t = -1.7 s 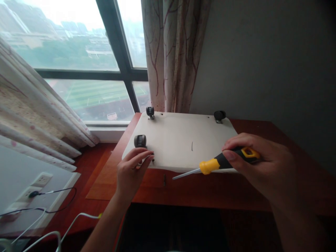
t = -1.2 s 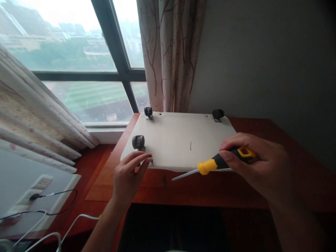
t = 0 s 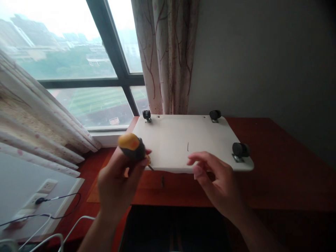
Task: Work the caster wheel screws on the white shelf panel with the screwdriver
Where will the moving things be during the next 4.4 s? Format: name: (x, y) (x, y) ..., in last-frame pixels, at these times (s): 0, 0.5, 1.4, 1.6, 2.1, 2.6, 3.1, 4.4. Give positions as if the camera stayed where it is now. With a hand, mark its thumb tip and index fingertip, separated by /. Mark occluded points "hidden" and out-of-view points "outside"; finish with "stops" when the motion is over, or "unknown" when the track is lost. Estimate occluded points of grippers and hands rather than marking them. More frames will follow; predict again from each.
yellow and black screwdriver: (136, 150) (122, 138) (121, 140) (120, 140) (119, 141) (117, 141) (121, 142) (127, 132)
left hand: (146, 159)/(143, 153) (134, 144)/(129, 136) (135, 148)/(130, 140) (135, 148)/(130, 140) (133, 148)/(128, 142) (133, 147)/(125, 139) (139, 148)/(129, 143) (136, 135)/(109, 114)
right hand: (193, 168)/(187, 164) (209, 178)/(205, 186) stops

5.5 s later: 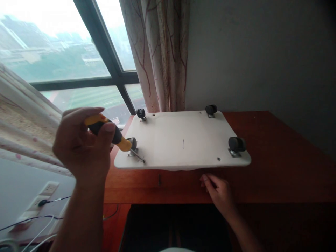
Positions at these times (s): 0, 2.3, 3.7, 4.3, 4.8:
yellow and black screwdriver: (116, 136) hidden (121, 133) (125, 134) (126, 131)

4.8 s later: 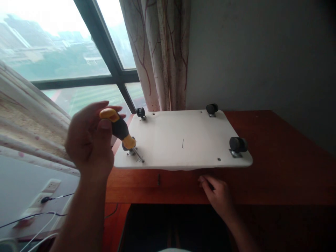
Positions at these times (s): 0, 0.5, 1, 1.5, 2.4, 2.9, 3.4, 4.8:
yellow and black screwdriver: (122, 131) (122, 130) (124, 132) (121, 137) (118, 132) (121, 133) (121, 134) (107, 101)
left hand: (113, 121)/(106, 106) (115, 125)/(108, 108) (122, 130)/(105, 109) (126, 132)/(100, 113) (114, 130)/(101, 110) (119, 136)/(107, 110) (125, 134)/(105, 111) (117, 103)/(94, 79)
right hand: (201, 179)/(199, 186) (201, 179)/(199, 186) (201, 179)/(199, 185) (207, 181)/(202, 178) (202, 181)/(205, 163) (202, 181)/(205, 163) (202, 181)/(205, 163) (141, 184)/(139, 185)

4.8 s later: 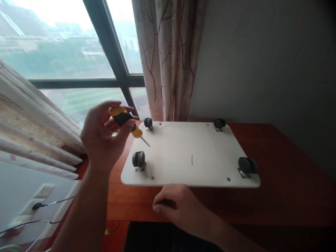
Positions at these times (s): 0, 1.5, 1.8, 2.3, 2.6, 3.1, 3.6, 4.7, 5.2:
yellow and black screwdriver: (129, 124) (150, 99) (153, 99) (151, 99) (151, 100) (152, 100) (152, 99) (155, 98) (155, 97)
left hand: (137, 125)/(120, 104) (154, 96)/(147, 84) (156, 97)/(149, 85) (155, 97)/(147, 84) (155, 98)/(148, 86) (157, 97)/(148, 85) (156, 97)/(148, 84) (157, 93)/(155, 83) (156, 91)/(155, 82)
right hand: (156, 206)/(154, 207) (199, 161)/(197, 167) (205, 166)/(202, 172) (203, 168)/(201, 173) stops

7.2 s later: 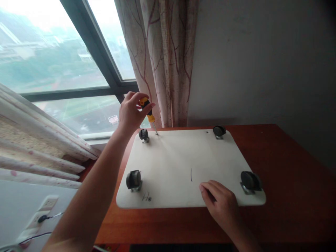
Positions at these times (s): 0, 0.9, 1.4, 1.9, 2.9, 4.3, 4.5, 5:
left hand: (149, 106)/(149, 98) (151, 106)/(152, 94) (149, 105)/(151, 95) (151, 105)/(151, 99) (153, 108)/(152, 96) (152, 109)/(152, 92) (152, 111)/(155, 97) (153, 112)/(156, 97)

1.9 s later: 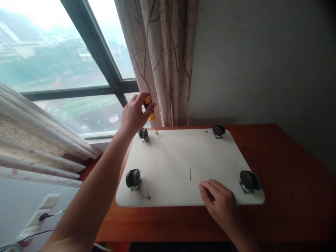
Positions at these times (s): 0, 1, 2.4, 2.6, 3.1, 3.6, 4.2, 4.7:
left hand: (151, 104)/(150, 98) (152, 107)/(151, 95) (151, 108)/(152, 91) (151, 110)/(154, 96) (153, 111)/(155, 96) (156, 112)/(158, 101) (152, 108)/(151, 98) (152, 108)/(151, 102)

